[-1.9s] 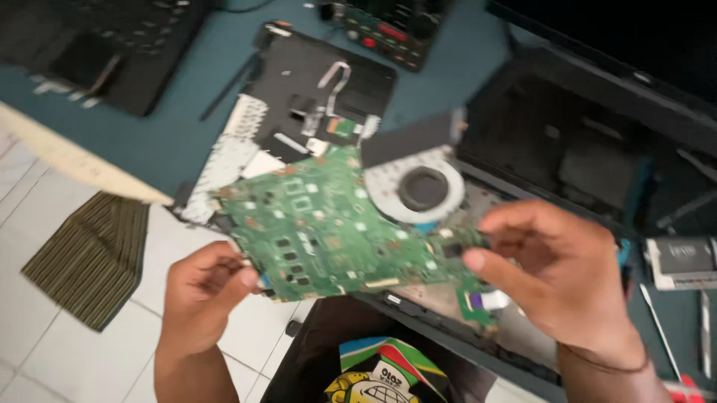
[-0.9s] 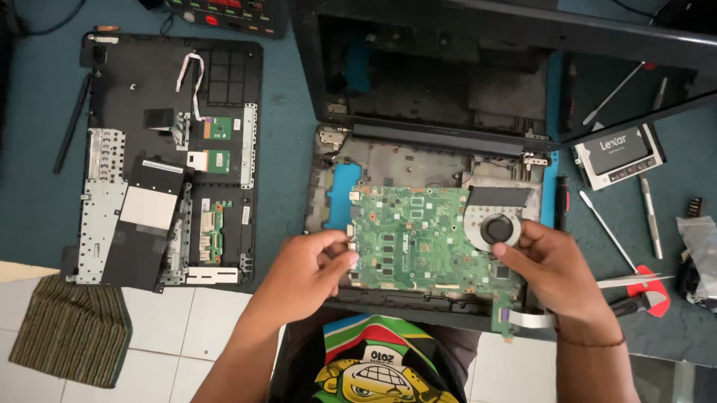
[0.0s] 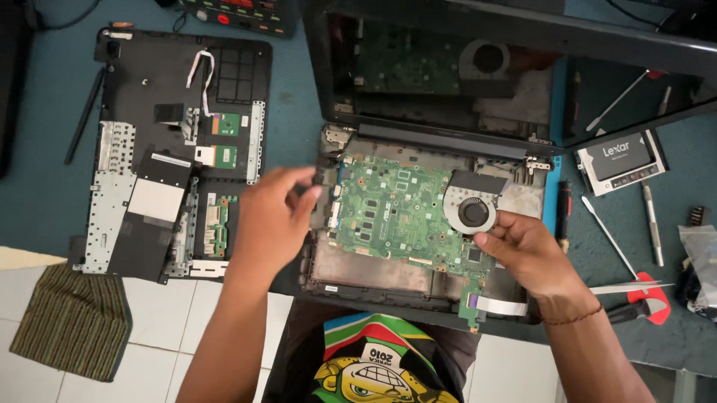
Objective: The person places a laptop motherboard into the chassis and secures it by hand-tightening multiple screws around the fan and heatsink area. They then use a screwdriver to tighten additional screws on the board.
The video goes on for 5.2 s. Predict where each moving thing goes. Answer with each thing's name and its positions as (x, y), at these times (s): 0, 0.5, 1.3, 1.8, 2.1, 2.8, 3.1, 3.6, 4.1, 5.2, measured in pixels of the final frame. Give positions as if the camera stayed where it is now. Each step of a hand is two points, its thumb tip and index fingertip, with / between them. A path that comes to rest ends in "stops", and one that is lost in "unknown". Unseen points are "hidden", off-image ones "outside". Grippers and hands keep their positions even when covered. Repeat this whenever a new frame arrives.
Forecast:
green laptop motherboard with fan: (412, 214) (408, 205) (394, 198) (402, 208) (440, 216) (446, 218) (446, 214) (418, 200) (399, 192) (417, 195)
left hand: (315, 186)/(315, 170) (330, 146)/(331, 148) (335, 170)/(343, 155) (337, 165)/(337, 148) (335, 173)/(337, 162) (338, 178)/(335, 149) (352, 190)/(345, 164) (322, 184)/(339, 172) (303, 166)/(312, 151) (326, 182)/(338, 165)
right hand: (476, 235)/(469, 229) (467, 226)/(459, 217) (451, 215)/(446, 210) (463, 220)/(453, 213) (513, 239)/(496, 222) (523, 234)/(506, 217) (525, 231)/(508, 214) (489, 214)/(476, 202) (467, 210)/(455, 192) (490, 212)/(478, 200)

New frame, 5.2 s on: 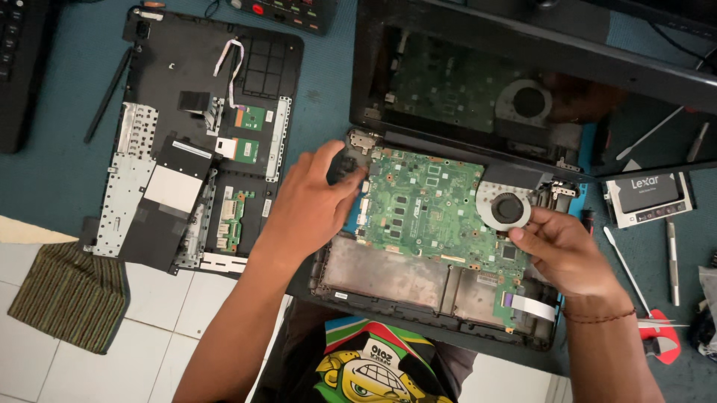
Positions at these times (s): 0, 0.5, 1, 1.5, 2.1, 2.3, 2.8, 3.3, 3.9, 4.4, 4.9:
green laptop motherboard with fan: (438, 207) (429, 207) (414, 203) (410, 205) (411, 202) (410, 201) (410, 197) (407, 201) stops
left hand: (351, 187)/(365, 171) (342, 188)/(357, 177) (338, 176)/(351, 156) (338, 183)/(341, 162) (338, 182)/(339, 156) (337, 182)/(341, 158) (339, 178)/(339, 158) (336, 180)/(342, 161) (338, 195)/(337, 168) (338, 197)/(339, 168) (338, 197)/(334, 174)
right hand: (513, 233)/(501, 220) (501, 230)/(489, 216) (484, 222)/(475, 215) (471, 222)/(462, 214) (476, 215)/(470, 212) (474, 217)/(470, 216) (480, 207)/(477, 215) (465, 214)/(464, 225) (476, 216)/(484, 243) (476, 224)/(478, 235) (481, 236)/(485, 231)

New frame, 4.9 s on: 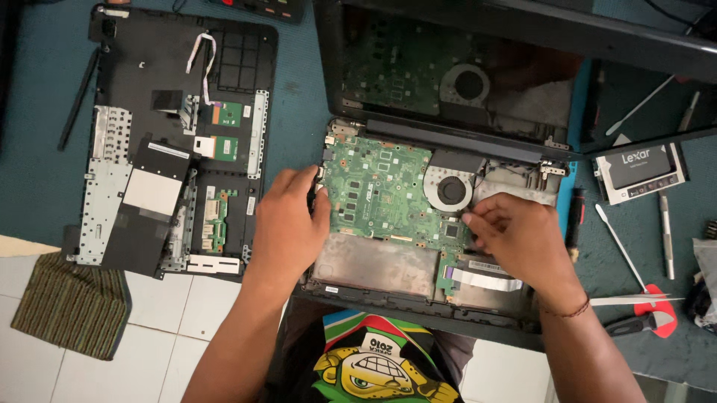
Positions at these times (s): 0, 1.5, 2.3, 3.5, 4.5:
green laptop motherboard with fan: (391, 191) (402, 191) (396, 192) (400, 192) (408, 197)
left hand: (321, 191)/(316, 167) (422, 204)/(465, 160) (453, 208)/(469, 183) (458, 261)/(453, 218) (480, 237)/(479, 204)
right hand: (470, 223)/(474, 216) (489, 181)/(488, 172) (488, 179)/(489, 171) (516, 166)/(517, 161) (514, 198)/(516, 188)

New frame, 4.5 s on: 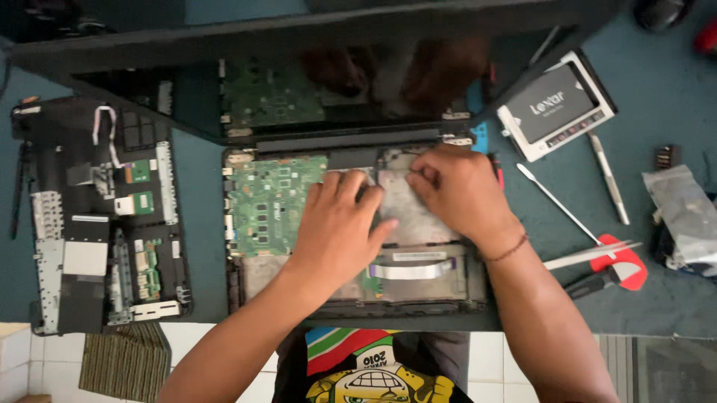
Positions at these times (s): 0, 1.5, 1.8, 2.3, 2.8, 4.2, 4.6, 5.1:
left hand: (388, 229)/(376, 196) (380, 175)/(376, 171) (380, 173)/(375, 168) (364, 222)/(362, 161) (360, 211)/(356, 158) (362, 211)/(358, 158) (360, 212)/(358, 157) (356, 216)/(366, 145)
right hand: (417, 181)/(415, 171) (407, 209)/(393, 170) (381, 211)/(392, 167) (393, 180)/(381, 159) (387, 181)/(382, 161) (393, 171)/(382, 159) (391, 168)/(389, 169) (380, 178)/(381, 174)

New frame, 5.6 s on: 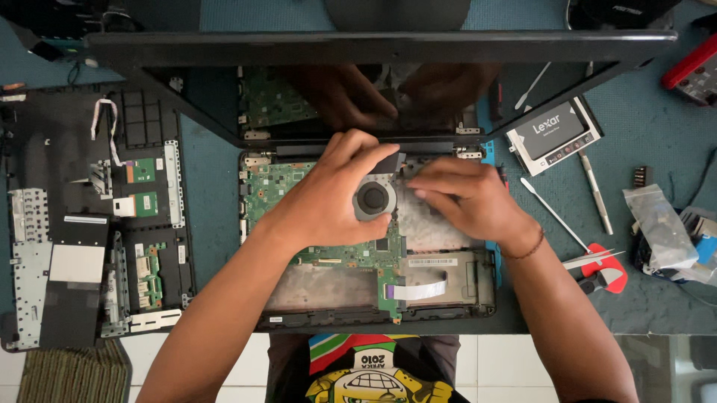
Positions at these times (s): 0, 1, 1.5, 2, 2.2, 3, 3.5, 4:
left hand: (380, 223)/(396, 150) (384, 220)/(394, 147) (388, 214)/(394, 154) (385, 219)/(394, 184) (386, 217)/(395, 182) stops
right hand: (415, 193)/(406, 188) (424, 184)/(426, 187) (451, 168)/(450, 174) (427, 172)/(422, 176) (438, 169)/(439, 180) (443, 170)/(431, 172) (418, 173)/(416, 182) (407, 180)/(410, 176)

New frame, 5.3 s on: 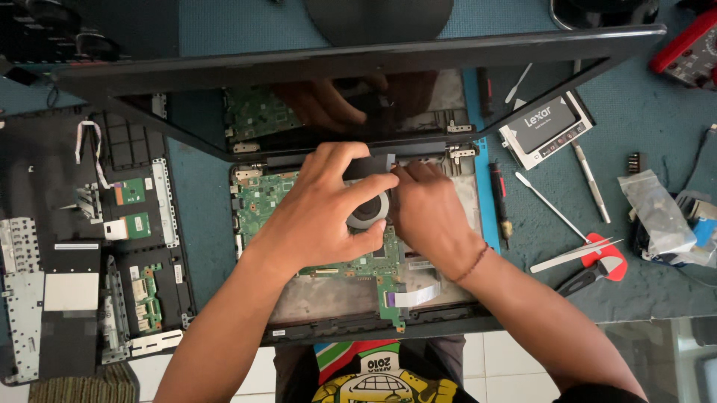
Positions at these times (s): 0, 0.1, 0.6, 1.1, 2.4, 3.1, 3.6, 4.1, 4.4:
right hand: (394, 198)/(387, 180) (392, 190)/(387, 179) (395, 185)/(394, 185) (381, 189)/(381, 184) (402, 230)/(386, 225) (411, 180)/(409, 184) (396, 184)/(396, 172) (399, 183)/(396, 183) (403, 178)/(402, 176)

